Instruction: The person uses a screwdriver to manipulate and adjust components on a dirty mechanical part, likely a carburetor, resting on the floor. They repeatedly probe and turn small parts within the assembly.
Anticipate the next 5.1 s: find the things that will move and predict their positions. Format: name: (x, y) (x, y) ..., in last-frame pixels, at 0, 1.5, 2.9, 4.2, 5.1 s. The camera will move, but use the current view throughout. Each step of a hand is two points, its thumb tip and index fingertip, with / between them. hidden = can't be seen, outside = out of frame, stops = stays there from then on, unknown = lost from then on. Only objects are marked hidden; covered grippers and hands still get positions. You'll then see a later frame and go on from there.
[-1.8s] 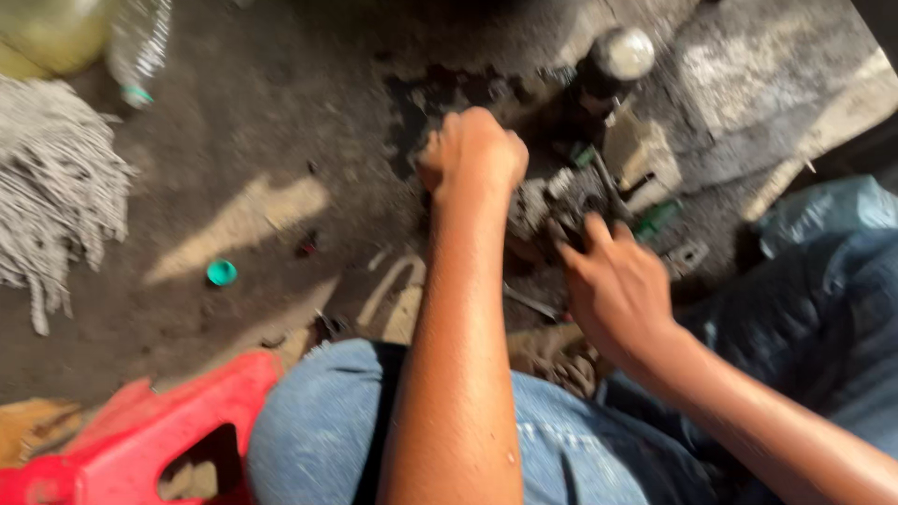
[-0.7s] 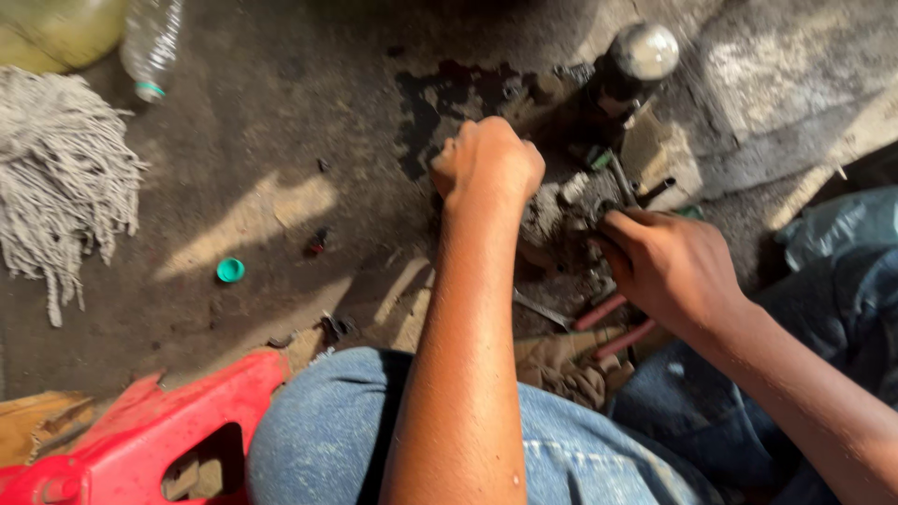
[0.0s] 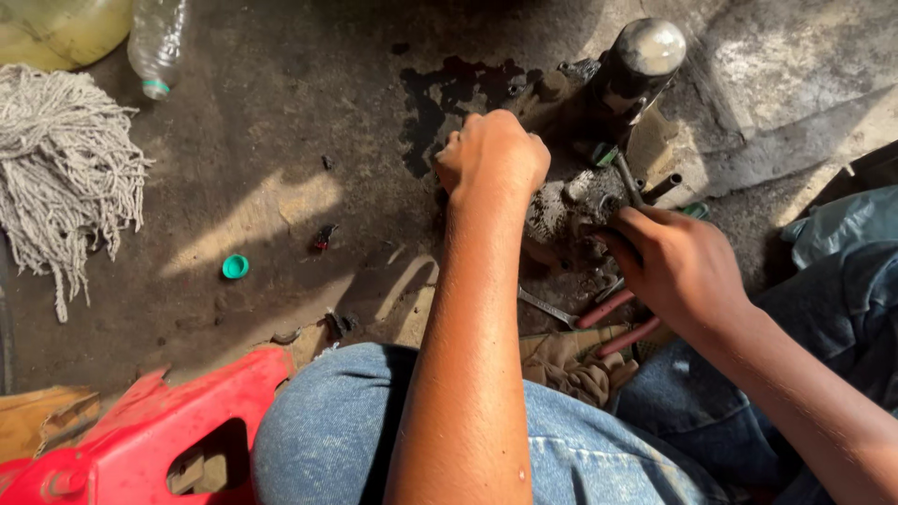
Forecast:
left hand: (525, 148)/(505, 146) (524, 158)/(508, 149) (524, 159)/(514, 151) (531, 161)/(516, 153) (535, 164)/(519, 148)
right hand: (604, 240)/(606, 224) (595, 235)/(607, 233) (629, 207)/(630, 207) (593, 238)/(619, 235) (589, 235)/(612, 227)

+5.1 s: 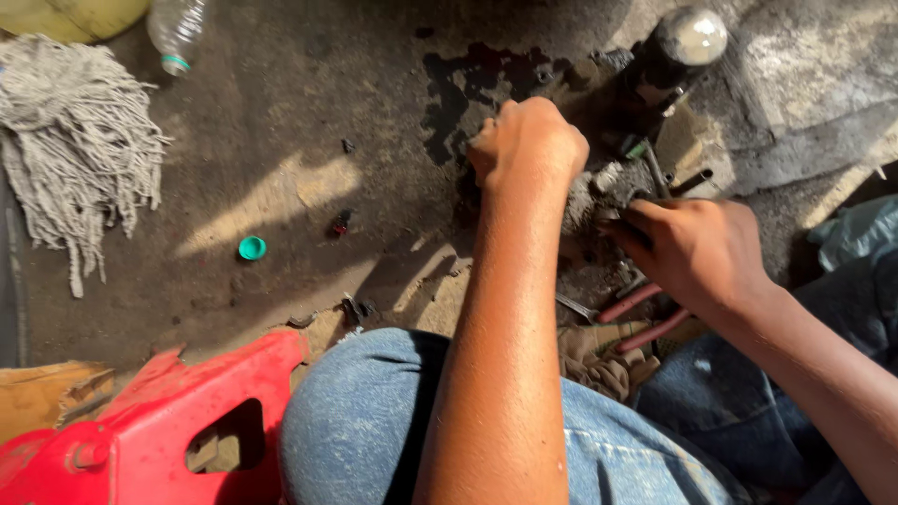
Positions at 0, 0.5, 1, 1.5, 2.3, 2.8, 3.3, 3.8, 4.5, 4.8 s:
left hand: (560, 156)/(542, 139) (563, 159)/(542, 136) (569, 155)/(542, 123) (576, 153)/(543, 126) (573, 160)/(543, 129) (568, 156)/(543, 135) (578, 160)/(544, 131) (575, 155)/(541, 121) (577, 169)/(546, 140) (576, 165)/(542, 137)
right hand: (613, 229)/(636, 222) (614, 234)/(635, 225) (620, 226)/(632, 220) (620, 207)/(632, 204) (621, 234)/(639, 231) (629, 234)/(643, 229) (633, 222)/(642, 221) (629, 216)/(646, 222) (627, 239)/(636, 229) (660, 219)/(670, 205)

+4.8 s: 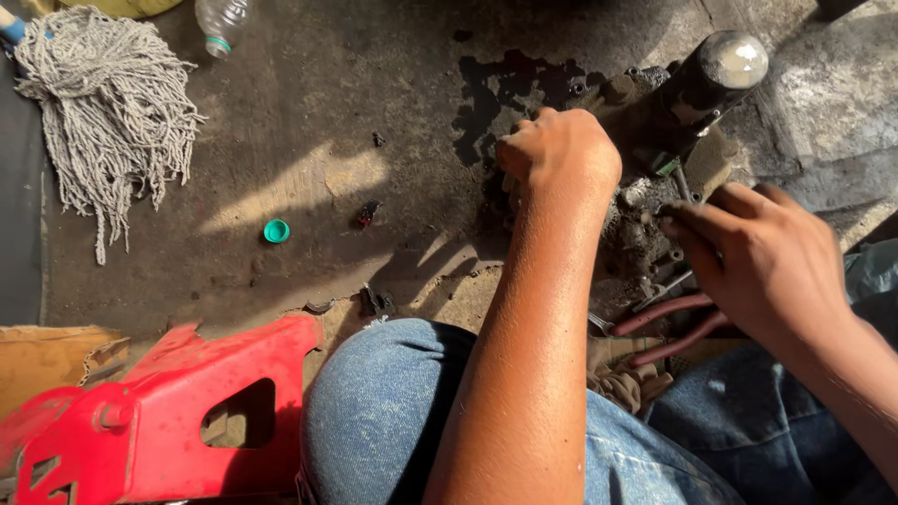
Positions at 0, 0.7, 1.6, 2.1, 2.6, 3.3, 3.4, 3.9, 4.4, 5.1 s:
small greasy metal cylindrical part: (636, 230) (634, 232) (629, 223) (623, 232) (629, 222) (625, 240) (624, 226) (626, 232) (681, 230) (639, 247)
left hand: (597, 178)/(565, 148) (605, 164)/(570, 139) (598, 165)/(566, 142) (583, 170)/(551, 156) (527, 176)/(513, 176) (518, 178)/(507, 178) (520, 182)/(510, 181) stops
right hand: (677, 237)/(687, 224) (639, 253)/(647, 241) (638, 246)/(640, 226) (640, 256)/(630, 233) (645, 242)/(637, 223) (646, 261)/(641, 242) (638, 239)/(632, 220) (642, 241)/(631, 220) (685, 225)/(686, 212) (659, 277)/(660, 269)

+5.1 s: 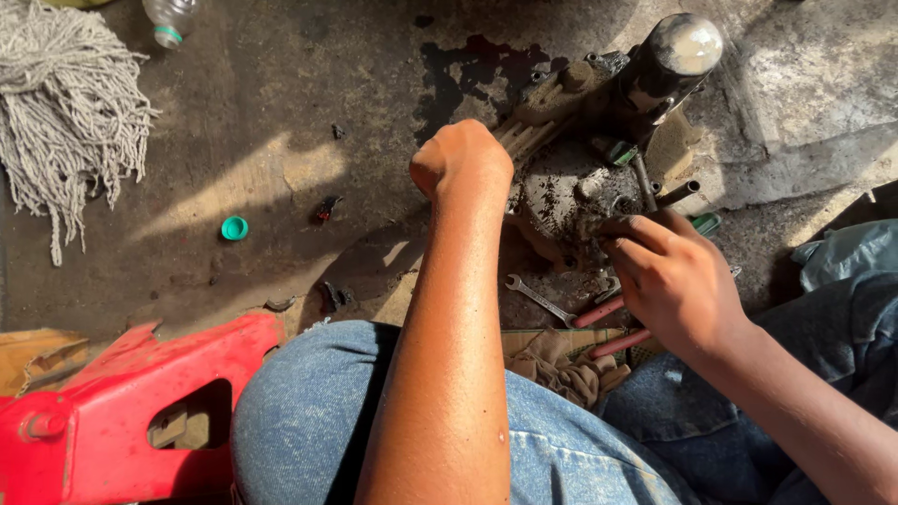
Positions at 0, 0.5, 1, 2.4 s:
right hand: (625, 266)/(625, 259) (631, 268)/(612, 247) (634, 268)/(613, 244) (638, 245)/(630, 227)

